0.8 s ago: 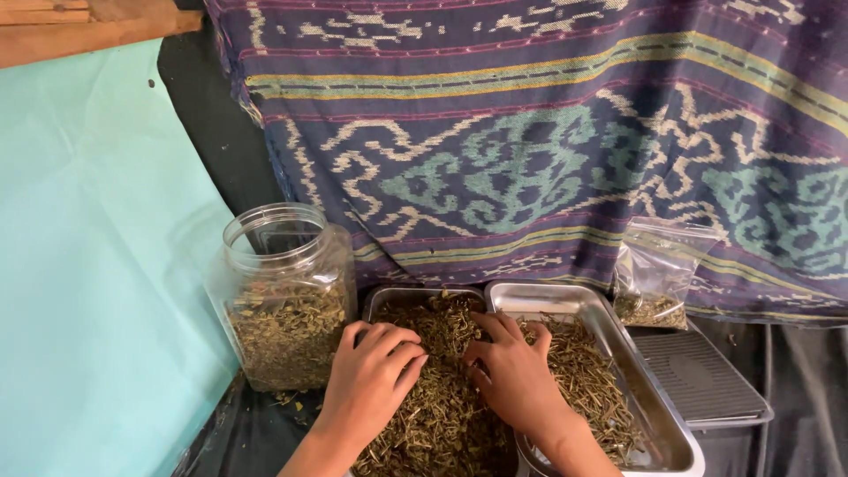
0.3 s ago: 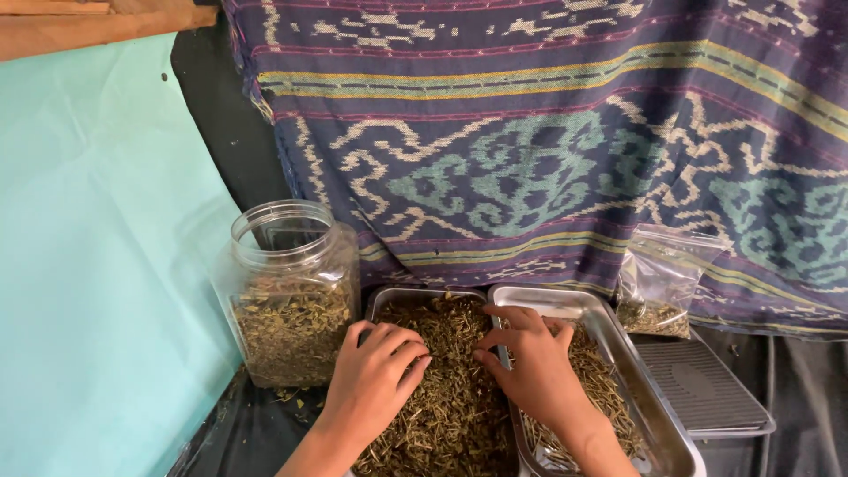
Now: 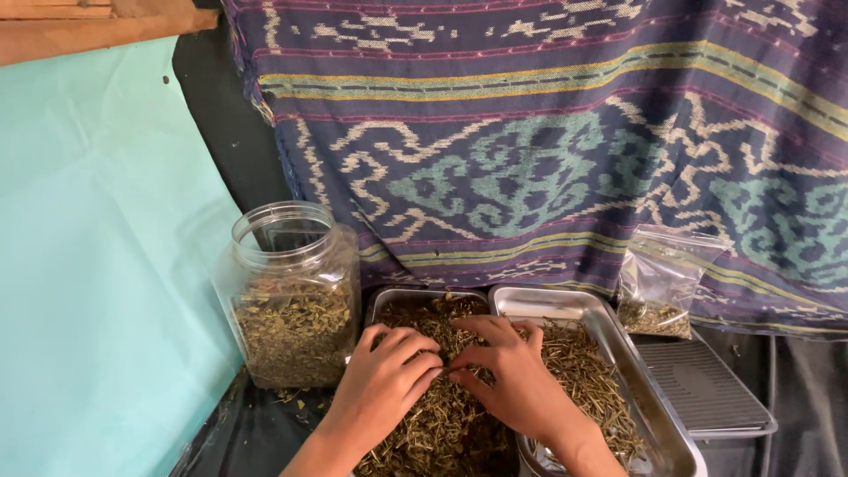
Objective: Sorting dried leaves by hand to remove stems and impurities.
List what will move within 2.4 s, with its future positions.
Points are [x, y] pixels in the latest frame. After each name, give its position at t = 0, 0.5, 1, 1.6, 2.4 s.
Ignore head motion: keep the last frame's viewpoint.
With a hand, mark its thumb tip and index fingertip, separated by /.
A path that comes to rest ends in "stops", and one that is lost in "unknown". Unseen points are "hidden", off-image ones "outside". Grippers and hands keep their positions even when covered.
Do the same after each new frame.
small dried stem: [447, 370] [445, 364] [527, 332] hidden hidden
left hand: [438, 371]/[440, 364] [436, 367]/[439, 358] [428, 359]/[430, 347] [427, 358]/[430, 346] [438, 367]/[438, 352]
right hand: [450, 379]/[452, 376] [448, 381]/[447, 366] [513, 336]/[530, 347] [449, 384]/[446, 379] [444, 374]/[440, 368]

